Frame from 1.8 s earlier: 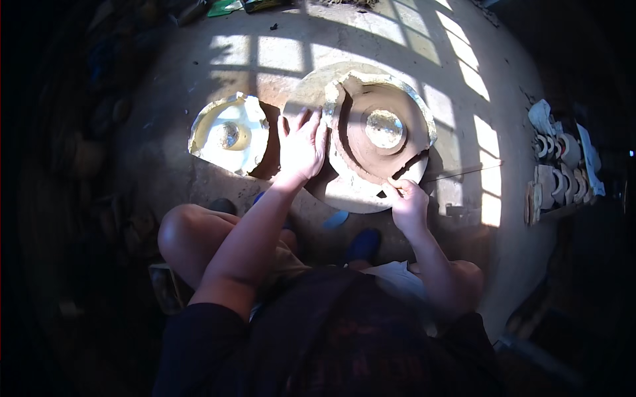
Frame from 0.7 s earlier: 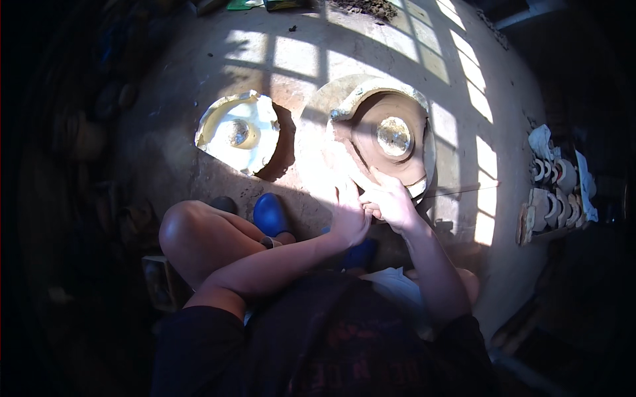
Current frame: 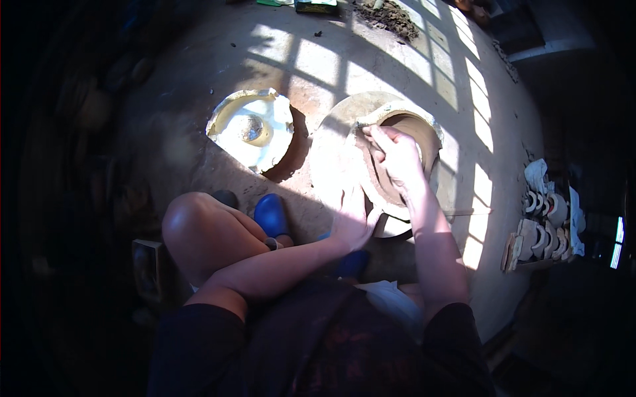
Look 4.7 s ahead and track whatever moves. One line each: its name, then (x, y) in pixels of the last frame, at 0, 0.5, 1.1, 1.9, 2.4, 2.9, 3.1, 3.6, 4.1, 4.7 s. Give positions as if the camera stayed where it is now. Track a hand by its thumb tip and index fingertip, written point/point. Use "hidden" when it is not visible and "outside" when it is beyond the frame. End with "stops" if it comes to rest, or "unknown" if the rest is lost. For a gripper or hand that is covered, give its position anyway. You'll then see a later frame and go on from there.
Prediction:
left hand: (377, 210)/(357, 184) (371, 199)/(351, 172) (360, 178)/(353, 154) (355, 152)/(355, 129) (352, 150)/(352, 127) (355, 170)/(347, 141) (356, 171)/(348, 141) (352, 148)/(353, 125) (352, 159)/(348, 131) (356, 161)/(352, 133)
right hand: (370, 133)/(365, 131) (368, 147)/(376, 150) (367, 180)/(375, 180) (378, 203)/(380, 198) (390, 221)/(392, 202) (365, 205)/(360, 184) (371, 177)/(372, 168) (386, 212)/(385, 209) (379, 167)/(377, 158) (364, 171)/(368, 164)

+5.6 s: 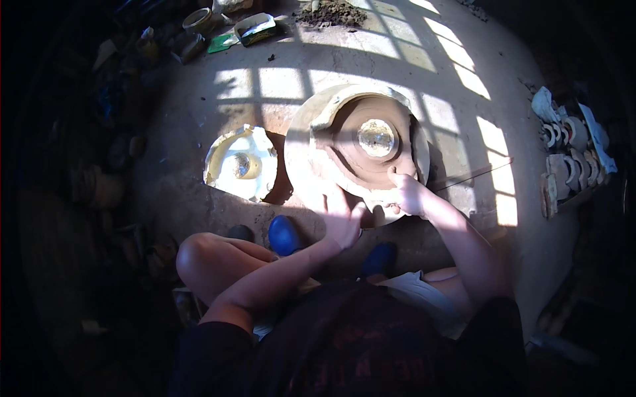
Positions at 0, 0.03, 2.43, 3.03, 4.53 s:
clay-lined plaster mold half: (370, 144) (369, 144) (352, 142) (352, 142) (364, 149)
small clay coil: hidden hidden (370, 162) (349, 156) (379, 120)
left hand: (359, 202)/(330, 178) (363, 208)/(332, 185) (335, 139)/(359, 120) (302, 128)/(352, 114) (311, 120)/(312, 119)
right hand: (385, 202)/(385, 174) (382, 199)/(382, 174) (394, 138)/(381, 119) (354, 139)/(359, 110) (374, 125)/(378, 121)

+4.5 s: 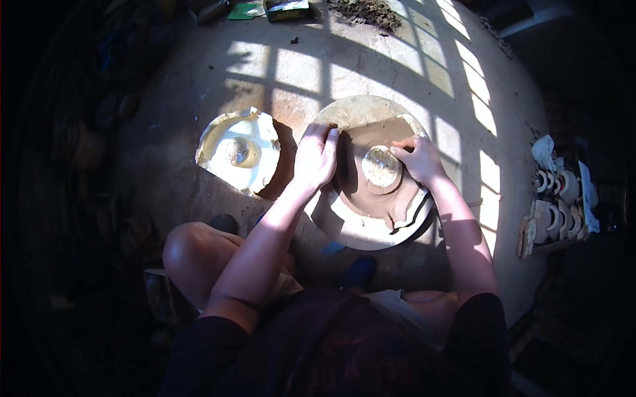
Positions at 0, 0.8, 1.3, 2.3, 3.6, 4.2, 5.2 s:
left hand: (334, 131)/(334, 129) (338, 141)/(321, 154) (328, 148)/(316, 152) (344, 136)/(333, 146) (342, 165)/(330, 166) (342, 180)/(333, 178) (340, 140)/(337, 140)
right hand: (394, 151)/(397, 146) (389, 158)/(393, 152) (392, 162)/(394, 155) (398, 164)/(401, 158) (409, 163)/(410, 155) (395, 172)/(397, 147) (390, 209)/(367, 181)

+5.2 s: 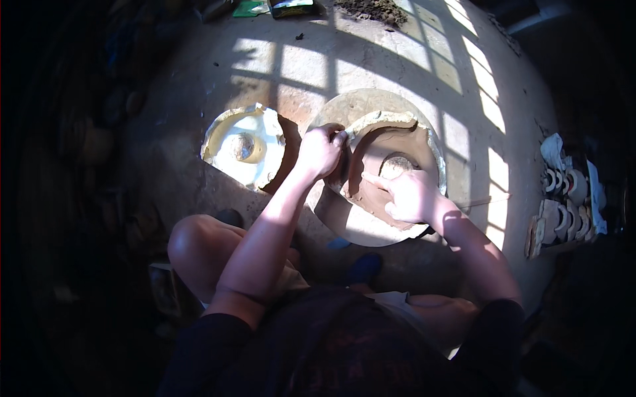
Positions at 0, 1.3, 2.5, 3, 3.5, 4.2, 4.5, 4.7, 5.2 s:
clay-lined plaster mold half: (392, 171) (355, 118) (399, 170) (395, 166) stops
small clay coil: hidden hidden hidden (473, 307) (423, 280) (418, 257) (416, 246) (414, 238) (407, 189)
left hand: (345, 133)/(342, 133) (343, 108)/(332, 94) (426, 224)/(449, 177) (456, 261)/(459, 256) (434, 227)/(454, 231) (400, 264)/(446, 185) (403, 274)/(431, 187) (392, 227)/(423, 168) (391, 182)/(408, 159)
right hand: (396, 204)/(373, 174) (399, 372)/(398, 373) (424, 386)/(422, 383) (492, 303)/(474, 308) (410, 321)/(455, 233) (459, 231)/(452, 175) (440, 264)/(439, 185) (443, 252)/(436, 174) (433, 188)/(423, 154)

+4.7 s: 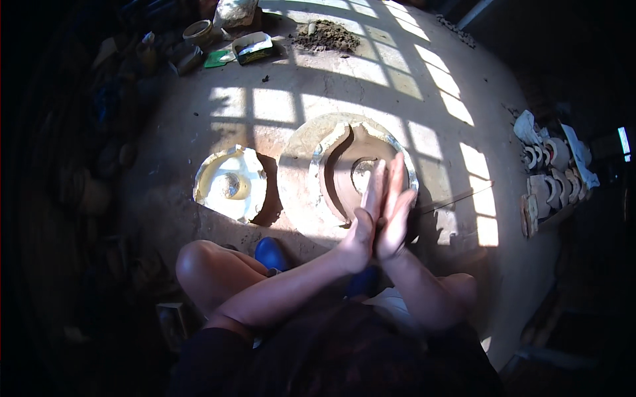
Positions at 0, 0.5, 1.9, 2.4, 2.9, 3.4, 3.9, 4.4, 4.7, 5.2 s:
small clay coil: (381, 220) (371, 187) (379, 157) (384, 158) (385, 157) (387, 158) (388, 153) (385, 151) stops
left hand: (355, 209)/(379, 164) (353, 181)/(369, 163) (318, 157)/(318, 145) (317, 165)/(315, 151) (318, 178)/(311, 163) (336, 194)/(312, 180) (368, 223)/(326, 207) (388, 253)/(352, 222) (393, 261)/(360, 227) (314, 166)/(299, 154)
right hand: (406, 222)/(389, 165) (391, 179)/(380, 155) (379, 165)/(381, 158) (382, 162)/(387, 157) (381, 163)/(386, 162) (384, 161)/(388, 158) (382, 156)/(384, 154) (381, 155)/(384, 151) (377, 155)/(381, 150) (375, 158)/(381, 157)

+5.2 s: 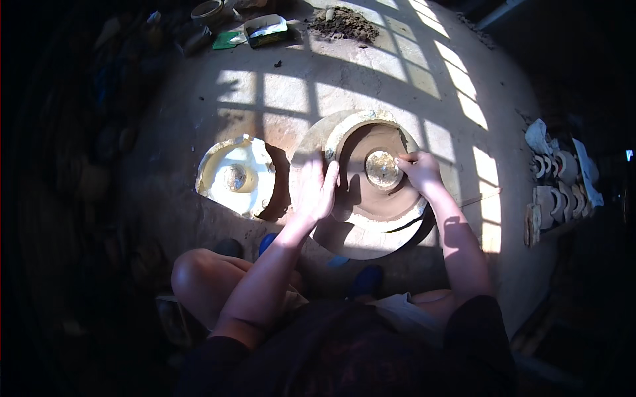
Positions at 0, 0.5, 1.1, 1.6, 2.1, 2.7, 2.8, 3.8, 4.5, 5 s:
clay-lined plaster mold half: (379, 171) (381, 171) (376, 177) (373, 177) (372, 179) (375, 175) (376, 175) (379, 172) (384, 182) (382, 186)
left hand: (336, 168)/(320, 152) (352, 191)/(322, 171) (326, 182)/(301, 165) (326, 181)/(310, 163) (323, 179)/(310, 162) (310, 142)/(325, 144) (308, 140)/(326, 144) (330, 188)/(312, 171) (348, 212)/(330, 189) (329, 162)/(324, 150)
right hand: (398, 162)/(404, 161) (404, 164)/(407, 167) (405, 160)/(409, 156) (393, 179)/(393, 160) (378, 173)/(381, 146) (376, 177)/(366, 146) (376, 177)/(365, 146) (388, 191)/(358, 164) (398, 211)/(364, 189) (398, 217)/(360, 206)

